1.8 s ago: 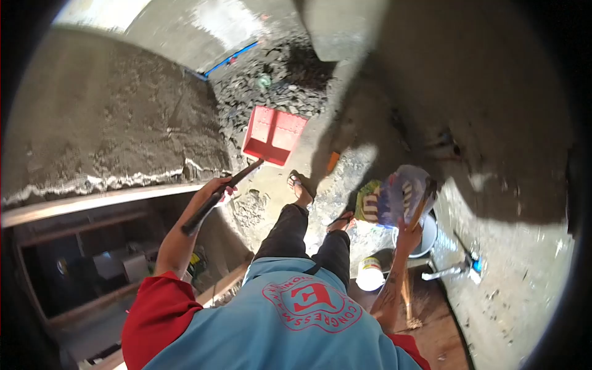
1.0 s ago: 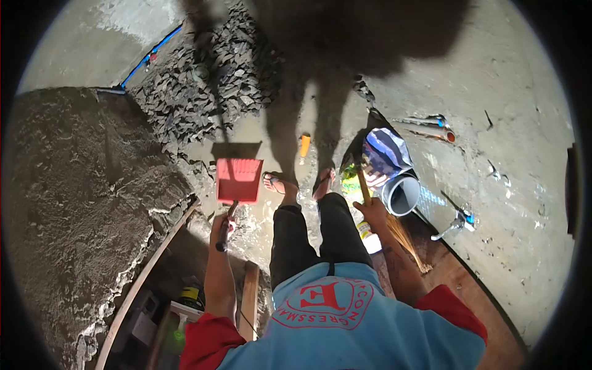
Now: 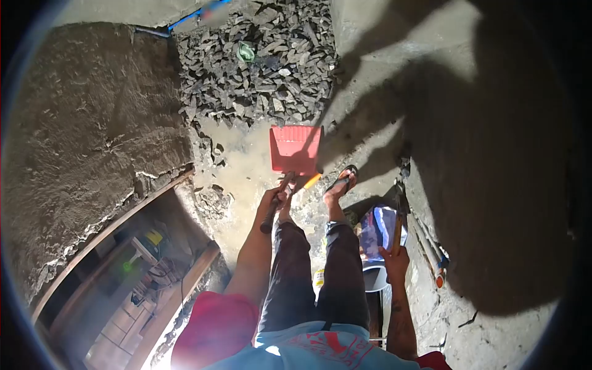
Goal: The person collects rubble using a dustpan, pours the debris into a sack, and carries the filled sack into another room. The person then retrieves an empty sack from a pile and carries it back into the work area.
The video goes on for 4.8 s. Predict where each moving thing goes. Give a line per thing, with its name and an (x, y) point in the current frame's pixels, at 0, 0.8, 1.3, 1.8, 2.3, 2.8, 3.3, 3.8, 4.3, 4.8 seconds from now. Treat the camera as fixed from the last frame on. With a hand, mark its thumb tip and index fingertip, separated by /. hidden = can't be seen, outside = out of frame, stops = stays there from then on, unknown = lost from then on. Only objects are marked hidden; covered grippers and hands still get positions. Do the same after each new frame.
red long-handled dustpan: (295, 151) (287, 101) (266, 94) (257, 90) (269, 88) (275, 90) (277, 100) (273, 104) (288, 127) (353, 183)
wooden-handled hammer: (398, 231) (399, 191) (297, 62) (284, 75) (315, 102) (365, 69) (370, 66) stops
blue and yellow printed sack: (377, 231) (377, 231) (377, 231) (377, 231) (377, 231) (377, 231) (377, 231) (377, 231) (371, 235) (364, 228)
left hand: (280, 185)/(282, 189) (280, 132)/(276, 138) (266, 136)/(267, 139) (263, 129)/(264, 130) (265, 134)/(265, 136) (266, 134)/(268, 135) (278, 123)/(275, 126) (259, 144)/(255, 146) (242, 189)/(238, 188) (291, 222)/(288, 220)
right hand: (382, 249)/(392, 252) (390, 213)/(400, 216) (301, 75)/(305, 73) (286, 88)/(289, 80) (315, 111)/(321, 105) (367, 59)/(368, 60) (338, 111)/(339, 113) (338, 252)/(340, 251) (383, 258)/(379, 259) (384, 241)/(382, 238)

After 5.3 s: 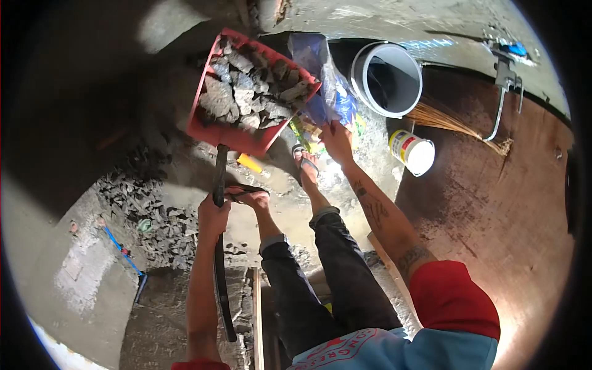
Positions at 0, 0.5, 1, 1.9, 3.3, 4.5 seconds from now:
red long-handled dustpan: (248, 95) (268, 87) (264, 93) (278, 79) (327, 119) (412, 197)
blue and yellow printed sack: (322, 88) (329, 91) (320, 95) (334, 96) (340, 136) (359, 145)
left hand: (227, 201)/(222, 201) (239, 178)/(234, 178) (248, 185)/(248, 185) (247, 182)/(237, 177) (276, 189)/(256, 185) (460, 236)/(447, 238)
right hand: (325, 123)/(325, 129) (334, 114)/(327, 117) (314, 74)/(325, 77) (364, 78)/(362, 83) (374, 117)/(367, 107) (414, 138)/(407, 130)

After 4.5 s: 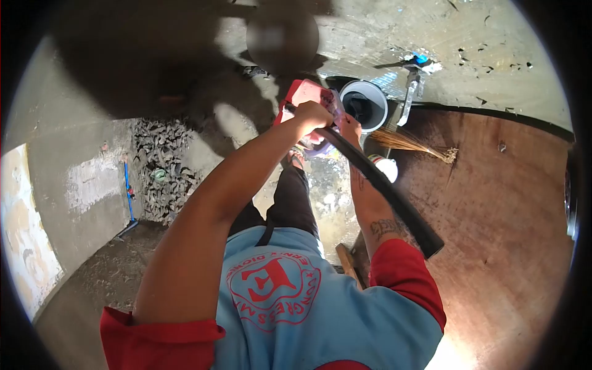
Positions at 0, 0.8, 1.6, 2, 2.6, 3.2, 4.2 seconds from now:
red long-handled dustpan: (305, 107) (264, 123) (192, 266) (214, 251) (217, 174) (206, 158) (206, 158)
blue and yellow printed sack: (324, 137) (325, 129) (294, 96) (304, 92) (300, 81) stops
left hand: (329, 123)/(324, 127) (219, 117)/(221, 120) (185, 290)/(186, 288) (197, 285)/(198, 284) (198, 188)/(199, 184) (204, 191)/(215, 183) (390, 116)/(392, 122)
right hand: (340, 115)/(340, 114) (346, 140)/(352, 141) (316, 98)/(316, 97) (346, 88)/(345, 90) (379, 258)/(385, 257) (395, 191)/(395, 193) (427, 89)/(413, 84)

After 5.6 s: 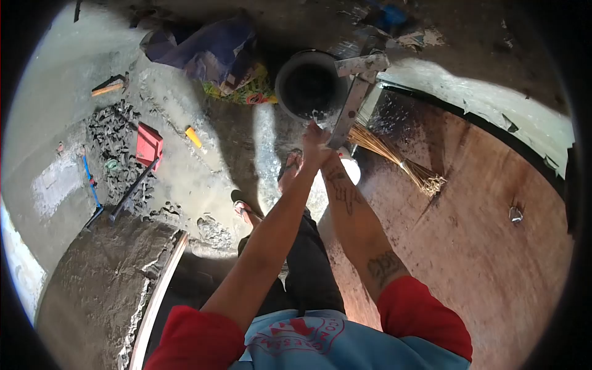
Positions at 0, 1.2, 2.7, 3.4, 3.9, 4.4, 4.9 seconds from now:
red long-handled dustpan: (149, 146) (149, 146) (172, 189) (156, 180) (163, 176) (160, 174) (162, 171)
wooden-handled hammer: (109, 88) (109, 88) (109, 88) (109, 88) (109, 88) (113, 101) (107, 180)
metal faucet lever: (359, 65) (406, 57) hidden hidden hidden hidden hidden
left hand: (330, 136)/(317, 125) (183, 202)/(187, 200) (134, 239)/(133, 239) (126, 229)/(124, 230) (133, 226)/(134, 218) (121, 213)/(124, 208) (126, 216)/(126, 209)
right hand: (324, 146)/(316, 145) (369, 78)/(392, 65) (107, 109)/(114, 106) (90, 116)/(98, 111) (99, 87)/(101, 92) (107, 103)/(109, 102) (104, 181)/(103, 179)

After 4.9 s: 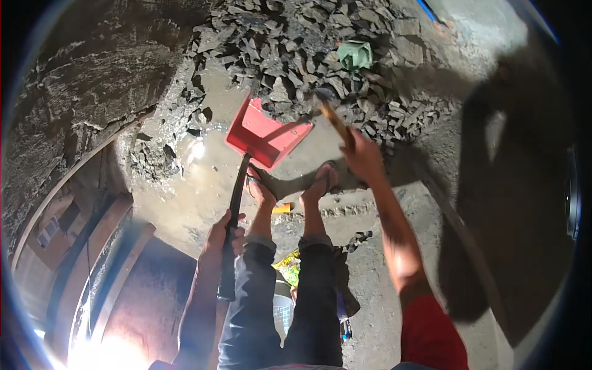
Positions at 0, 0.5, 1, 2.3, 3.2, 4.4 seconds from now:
red long-handled dustpan: (265, 134) (259, 134) (265, 122) (289, 116) (295, 126) (279, 130)
wooden-handled hammer: (336, 122) (309, 104) (368, 141) (286, 132) (328, 167) (382, 209)
left hand: (228, 210)/(243, 215) (235, 207)/(246, 213) (220, 213)/(218, 214) (247, 178)/(238, 182) (231, 184)/(221, 193) (207, 192)/(199, 194)
right hand: (342, 146)/(349, 126) (308, 121)/(313, 116) (363, 157)/(362, 157) (288, 166)/(303, 144) (335, 203)/(337, 198) (295, 315)/(292, 313)

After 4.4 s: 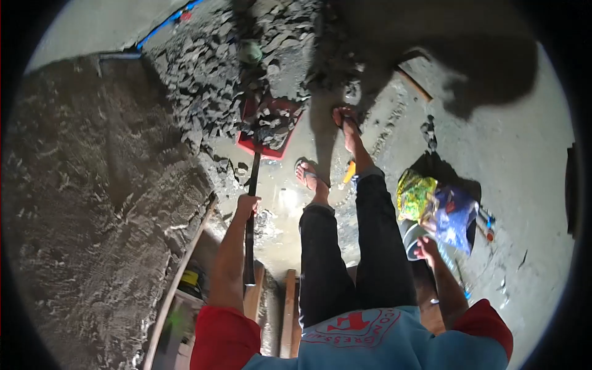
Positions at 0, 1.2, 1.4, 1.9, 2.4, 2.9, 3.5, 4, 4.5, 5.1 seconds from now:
red long-handled dustpan: (268, 129) (423, 215) (446, 235) (452, 256) (456, 258) (464, 265) (449, 271) (454, 272) (452, 287) (464, 294)
blue and yellow printed sack: (439, 207) (446, 217) (451, 232) (467, 240) (460, 229) (460, 224) (461, 242) (457, 247) (447, 250) (454, 250)
left hand: (260, 199)/(255, 204) (360, 300)/(357, 300) (388, 310)/(385, 311) (406, 325)/(404, 326) (418, 327)/(417, 327) (428, 329)/(427, 330) (414, 332)/(413, 334) (426, 326)/(423, 329) (445, 306)/(446, 308) (464, 302)/(463, 307)
right hand: (418, 238)/(417, 240) (452, 227)/(448, 231) (437, 247)/(435, 246) (470, 258)/(474, 255) (464, 249)/(465, 245) (464, 246)/(465, 244) (454, 266)/(452, 264) (448, 266)/(448, 264) (433, 271)/(433, 269) (449, 264)/(450, 261)

